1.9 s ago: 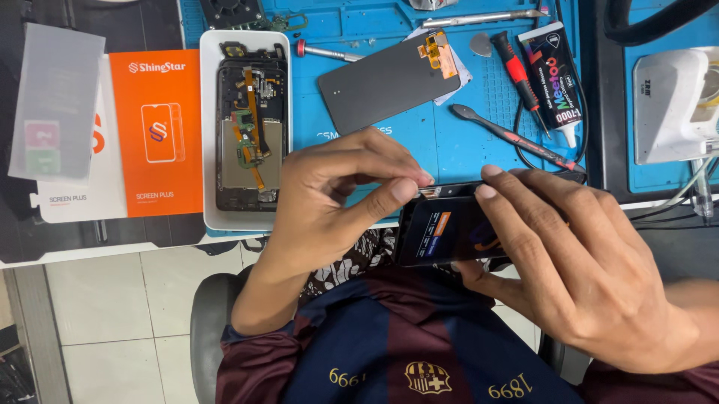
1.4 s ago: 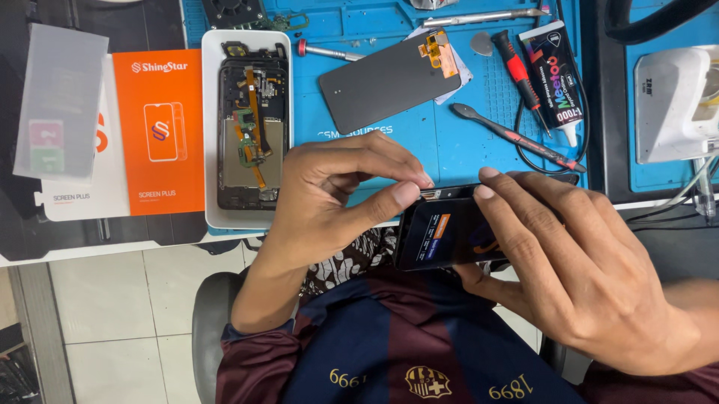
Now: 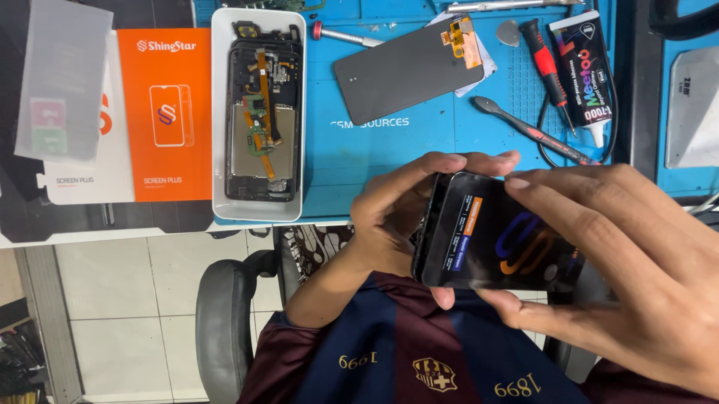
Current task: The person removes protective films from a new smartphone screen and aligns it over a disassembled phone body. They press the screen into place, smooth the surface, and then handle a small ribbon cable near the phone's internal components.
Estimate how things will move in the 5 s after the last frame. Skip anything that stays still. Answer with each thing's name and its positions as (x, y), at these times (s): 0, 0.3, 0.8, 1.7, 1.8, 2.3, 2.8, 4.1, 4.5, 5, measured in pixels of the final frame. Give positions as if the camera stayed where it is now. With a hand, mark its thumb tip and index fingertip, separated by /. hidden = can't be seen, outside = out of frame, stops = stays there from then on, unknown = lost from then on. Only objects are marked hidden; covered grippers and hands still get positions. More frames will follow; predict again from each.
new phone screen with logo film: (511, 233) (516, 235) (511, 231) (520, 235) (523, 238) (534, 232) (521, 238) (509, 222) stops
black phone frame: (483, 228) (477, 228) (477, 226) (459, 237) (459, 239) (472, 244) (452, 241) (471, 220) (475, 215) (474, 215)
left hand: (444, 302)/(461, 160) (439, 298)/(457, 160) (440, 299)/(450, 157) (460, 316)/(446, 169) (467, 318)/(447, 171) (489, 324)/(450, 170) (459, 326)/(434, 158) (458, 297)/(439, 143) (453, 287)/(417, 130) (445, 283)/(398, 206)
right hand: (492, 304)/(520, 182) (502, 307)/(512, 203) (489, 289)/(497, 208) (522, 302)/(520, 206) (531, 309)/(524, 204) (555, 303)/(538, 193) (532, 314)/(517, 195) (513, 291)/(525, 152) (505, 285)/(535, 148) (499, 280)/(543, 148)

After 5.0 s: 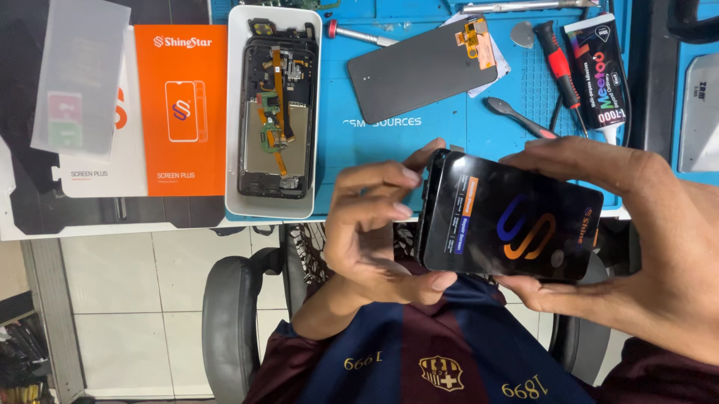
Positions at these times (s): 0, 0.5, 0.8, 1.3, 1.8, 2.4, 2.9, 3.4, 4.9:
new phone screen with logo film: (517, 220) (514, 225) (511, 220) (509, 212) (517, 186) (515, 183) (502, 179) (504, 177) (498, 165)
black phone frame: (485, 215) (486, 219) (478, 215) (470, 206) (479, 173) (476, 169) (464, 163) (471, 159) (465, 144)
left hand: (454, 284)/(409, 205) (447, 281)/(421, 213) (443, 272)/(427, 217) (438, 251)/(386, 220) (408, 215)/(398, 198) (419, 215)/(393, 206) (402, 203)/(387, 195) (388, 209)/(380, 203) (390, 175)/(380, 171)
right hand: (509, 282)/(558, 149) (509, 284)/(560, 138) (510, 284)/(546, 134) (505, 276)/(546, 149) (498, 234)/(603, 111) (493, 243)/(616, 110) (478, 237)/(597, 123) (481, 234)/(632, 91) (479, 216)/(626, 103)

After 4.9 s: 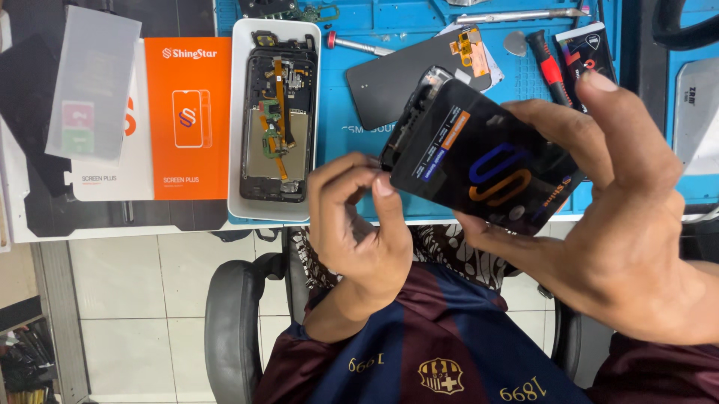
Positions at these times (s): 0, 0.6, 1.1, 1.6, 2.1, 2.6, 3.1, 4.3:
new phone screen with logo film: (486, 160) (496, 165) (489, 198) (478, 221) (482, 231) (479, 242) (475, 251) (532, 264)
black phone frame: (455, 140) (462, 151) (452, 192) (453, 215) (455, 225) (457, 237) (447, 246) (480, 275)
left hand: (384, 173)/(376, 168) (349, 182)/(374, 172) (415, 259)/(410, 118) (418, 295)/(416, 158) (417, 305)/(417, 188) (438, 305)/(434, 180) (435, 307)/(420, 199) (487, 337)/(441, 216)
right hand: (471, 212)/(597, 94) (478, 220)/(608, 76) (473, 258)/(516, 159) (474, 269)/(487, 185) (477, 274)/(483, 199) (476, 284)/(487, 209) (474, 289)/(474, 226) (553, 311)/(545, 217)

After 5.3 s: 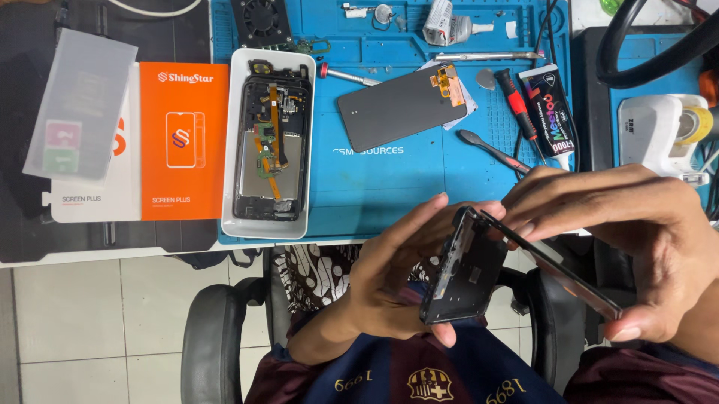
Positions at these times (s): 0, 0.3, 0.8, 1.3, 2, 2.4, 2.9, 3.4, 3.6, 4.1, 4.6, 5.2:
new phone screen with logo film: (547, 267) (537, 265) (525, 254) (499, 251) (478, 251) (476, 249) (479, 252) (482, 255) (483, 255) (484, 254) stops
black phone frame: (466, 269) (467, 264) (466, 249) (469, 244) (468, 249) (467, 246) (470, 249) (473, 253) (473, 253) (474, 253) (477, 253) (482, 253)
left hand: (447, 344)/(440, 193) (447, 337)/(438, 190) (453, 317)/(436, 182) (456, 313)/(430, 178) (444, 315)/(434, 207) (440, 314)/(430, 209) (433, 322)/(428, 216) (434, 326)/(430, 221) (436, 327)/(433, 221) (431, 327)/(437, 222) (445, 322)/(442, 221) (448, 323)/(448, 220)
right hand: (617, 333)/(532, 227) (590, 334)/(528, 225) (546, 324)/(526, 217) (497, 316)/(513, 220) (473, 323)/(484, 237) (476, 322)/(479, 237) (477, 325)/(481, 242) (476, 328)/(475, 244) (478, 329)/(475, 246) (477, 323)/(475, 243) (477, 321)/(470, 247) (479, 319)/(465, 251)

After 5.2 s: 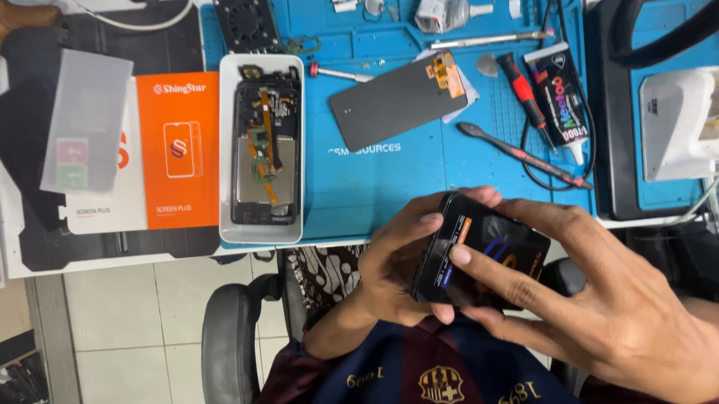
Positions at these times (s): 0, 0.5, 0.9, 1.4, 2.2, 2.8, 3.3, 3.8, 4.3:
left hand: (445, 324)/(437, 220) (446, 323)/(441, 223) (450, 324)/(443, 228) (452, 324)/(448, 232) (456, 331)/(448, 236) stops
right hand: (480, 318)/(458, 251) (483, 315)/(461, 252) (486, 311)/(467, 252) (484, 316)/(455, 253) (481, 315)/(457, 256) (479, 327)/(462, 268) (479, 321)/(461, 264) (476, 324)/(459, 266) (475, 322)/(452, 262)

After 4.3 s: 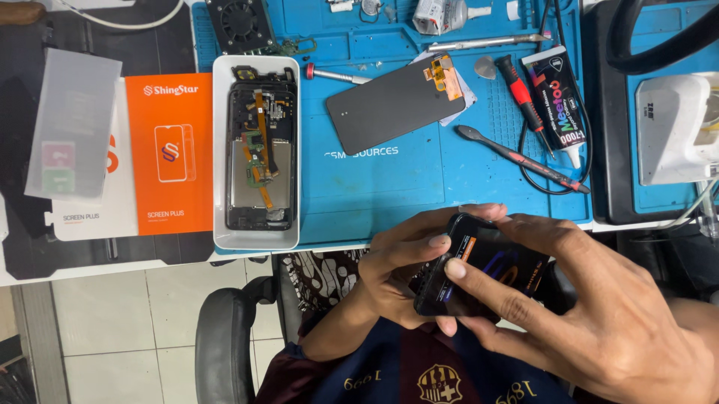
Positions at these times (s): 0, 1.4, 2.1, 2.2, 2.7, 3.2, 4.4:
new phone screen with logo film: (483, 269) (486, 262) (483, 258) (483, 257) (479, 250) (476, 252) (534, 288)
black phone frame: (476, 268) (479, 261) (478, 256) (477, 256) (474, 249) (471, 251) (529, 276)
left hand: (449, 339)/(445, 246) (451, 329)/(450, 253) (449, 323)/(446, 246) (451, 321)/(448, 241) (457, 323)/(445, 233) (460, 322)/(441, 235) (511, 298)/(502, 270)
right hand: (475, 328)/(453, 268) (469, 316)/(454, 253) (469, 311)/(458, 252) (468, 307)/(458, 249) (461, 310)/(457, 242) (462, 303)/(453, 244) (485, 282)/(535, 271)

